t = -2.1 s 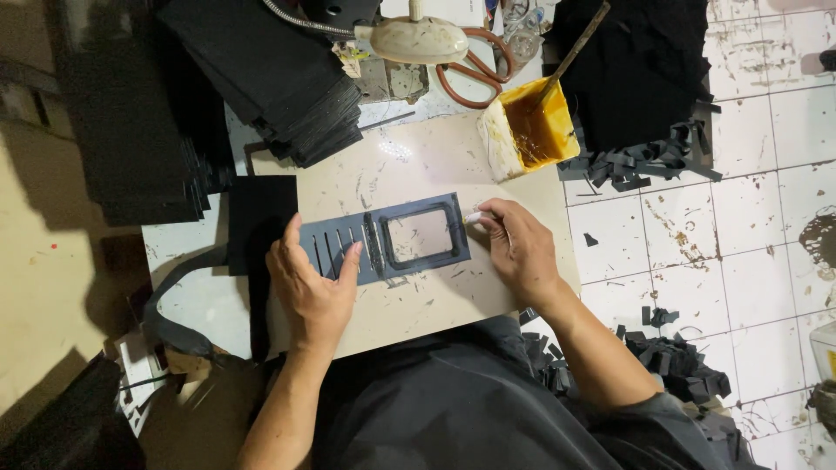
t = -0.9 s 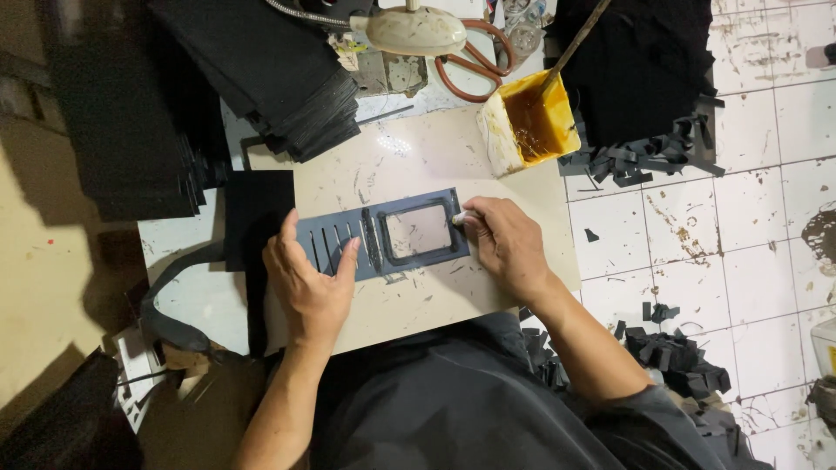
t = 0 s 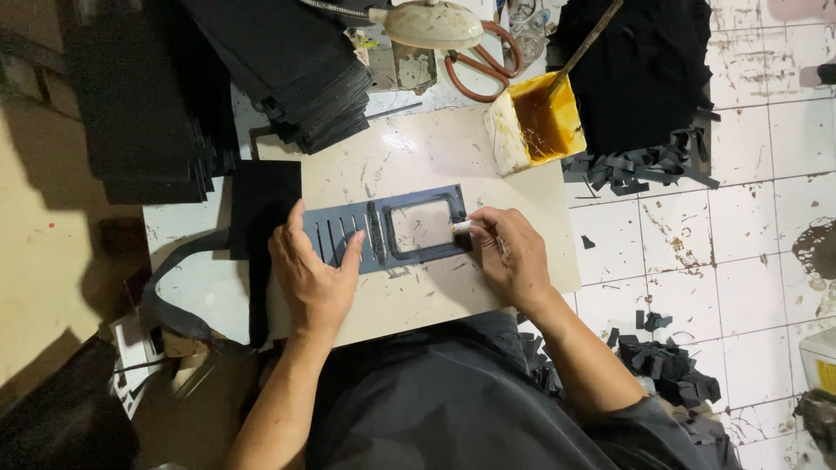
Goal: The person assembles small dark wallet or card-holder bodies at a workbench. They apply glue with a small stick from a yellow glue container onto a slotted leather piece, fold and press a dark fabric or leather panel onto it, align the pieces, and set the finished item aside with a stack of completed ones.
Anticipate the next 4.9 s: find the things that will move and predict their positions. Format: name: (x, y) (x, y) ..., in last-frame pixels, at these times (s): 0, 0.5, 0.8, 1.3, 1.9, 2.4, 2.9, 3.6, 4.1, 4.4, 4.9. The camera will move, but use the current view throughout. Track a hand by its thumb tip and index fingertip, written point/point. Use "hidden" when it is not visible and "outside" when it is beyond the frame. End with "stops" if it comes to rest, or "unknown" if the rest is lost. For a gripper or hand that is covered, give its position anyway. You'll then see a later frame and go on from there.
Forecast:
slotted blue-gray leather wallet piece with window: (375, 235) (376, 233) (375, 233) (374, 230) (390, 251) (402, 230) (401, 207) (398, 206) (398, 202) (395, 199) (407, 202)
small white glue applicator stick: (464, 227) (467, 223) (473, 213) (471, 229) (569, 154) (555, 140) (469, 230) (428, 198) (442, 236) (445, 272) (568, 106)
left hand: (366, 233)/(304, 203) (367, 230)/(306, 202) (367, 231)/(305, 202) (365, 226)/(305, 199) (379, 210)/(380, 190) (367, 178)/(356, 132) (382, 168)/(352, 115) (379, 169)/(352, 121) (378, 165)/(353, 118) (379, 163)/(351, 118) (377, 142)/(363, 108)
right hand: (470, 224)/(469, 215) (472, 219)/(473, 211) (478, 211)/(476, 202) (475, 230)/(471, 217) (579, 146)/(582, 134) (552, 126)/(553, 114) (489, 216)/(481, 211) (435, 187)/(429, 177) (455, 226)/(443, 215) (449, 267)/(444, 258) (575, 99)/(580, 85)

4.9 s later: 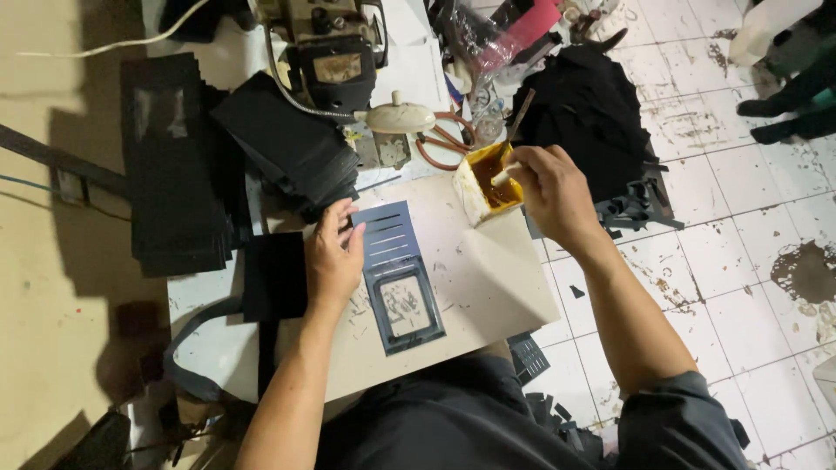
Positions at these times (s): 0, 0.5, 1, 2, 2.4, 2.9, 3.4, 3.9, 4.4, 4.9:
slotted blue-gray leather wallet piece with window: (395, 272) (404, 267) (402, 253) (397, 246) (398, 243) (401, 250) (396, 264) (391, 245) (398, 255) (370, 220)
small white glue applicator stick: (506, 175) (500, 174) (504, 206) (374, 276) (381, 318) (425, 195) (416, 178) (423, 163) stops
black rectangular fabric panel: (274, 275) (274, 275) (274, 275) (274, 275) (274, 275) (274, 275) (274, 275) (274, 275) (291, 249) (361, 254)
left hand: (364, 226)/(350, 200) (372, 235)/(360, 200) (363, 232)/(350, 192) (360, 227)/(348, 188) (360, 221)/(347, 182) (362, 225)/(357, 188) (353, 236)/(351, 203) (229, 246)/(214, 228) (290, 267)/(247, 240) (334, 252)/(326, 227)
right hand: (511, 170)/(512, 160) (495, 165)/(494, 163) (512, 189)/(503, 186) (389, 267)/(379, 264) (393, 311)/(377, 301) (439, 212)/(430, 200) (414, 213)/(411, 188) (422, 242)/(411, 223) (426, 259)/(421, 248) (394, 264)/(384, 240)

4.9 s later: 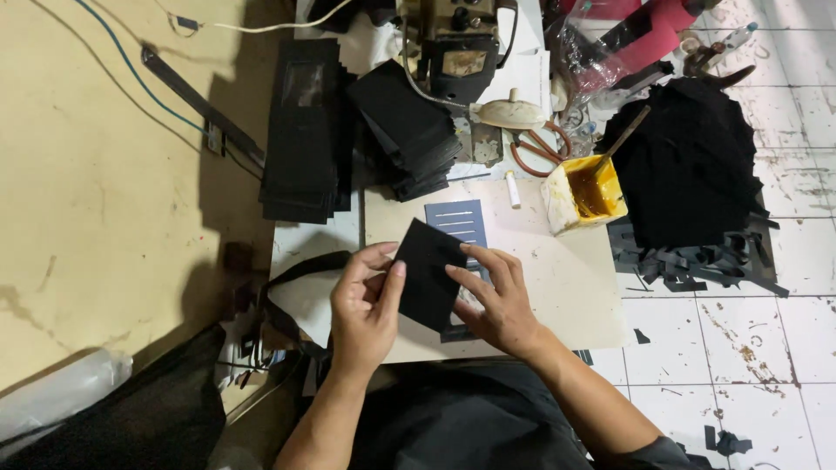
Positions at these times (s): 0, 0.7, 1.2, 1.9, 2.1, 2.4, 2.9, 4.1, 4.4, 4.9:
black rectangular fabric panel: (430, 274) (448, 313) (444, 286) (441, 277) (441, 278) (441, 278) (436, 275) (402, 294) (409, 290) (414, 292)
left hand: (400, 267)/(397, 244) (434, 325)/(426, 342) (433, 310)/(424, 323) (433, 312)/(421, 325) (433, 313)/(421, 326) (433, 313)/(422, 326) (431, 311)/(417, 325) (392, 289)/(399, 273) (413, 303)/(417, 278) (494, 420)/(491, 357)
right hand: (450, 287)/(446, 263) (476, 309)/(480, 324) (467, 291)/(478, 298) (464, 292)/(478, 292) (465, 293)/(462, 277) (466, 294)/(460, 276) (466, 292)/(460, 273) (415, 316)/(420, 241) (448, 302)/(454, 246) (447, 278)/(448, 233)

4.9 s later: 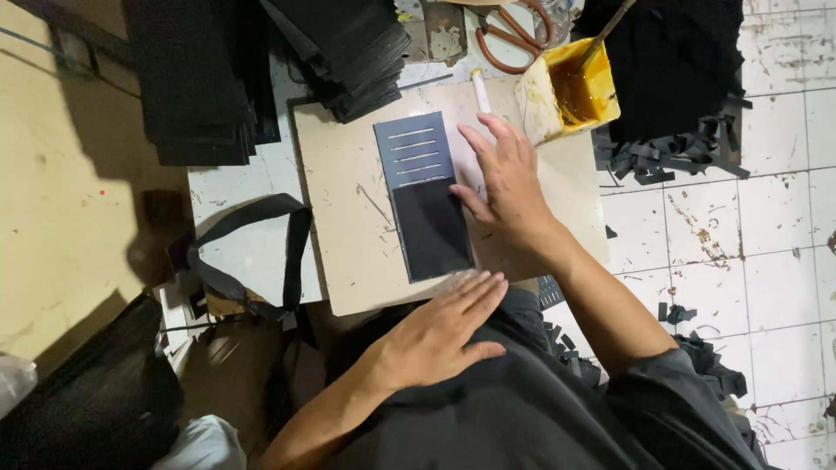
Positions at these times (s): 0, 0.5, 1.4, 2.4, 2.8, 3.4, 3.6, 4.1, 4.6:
slotted blue-gray leather wallet piece with window: (422, 184) (422, 184) (422, 184) (422, 184) (422, 184) (461, 207) (440, 220) (439, 220) (446, 224)
black rectangular fabric panel: (434, 228) (434, 228) (434, 228) (434, 228) (434, 228) (476, 189) (488, 177) (461, 166) (484, 169)
left hand: (501, 350)/(502, 281) (434, 310)/(430, 273) (352, 212)/(336, 193) (362, 210)/(347, 181) (407, 202)/(370, 170) (463, 233)/(456, 223) (420, 233)/(439, 239) (408, 246)/(429, 245) (423, 244)/(441, 245)
right hand: (454, 185)/(462, 126) (473, 261)/(483, 174) (370, 204)/(355, 145) (493, 162)/(433, 103) (515, 196)/(490, 175) (478, 230)/(479, 219) (474, 209)/(470, 207) (464, 217)/(472, 215) (468, 222)/(478, 216)

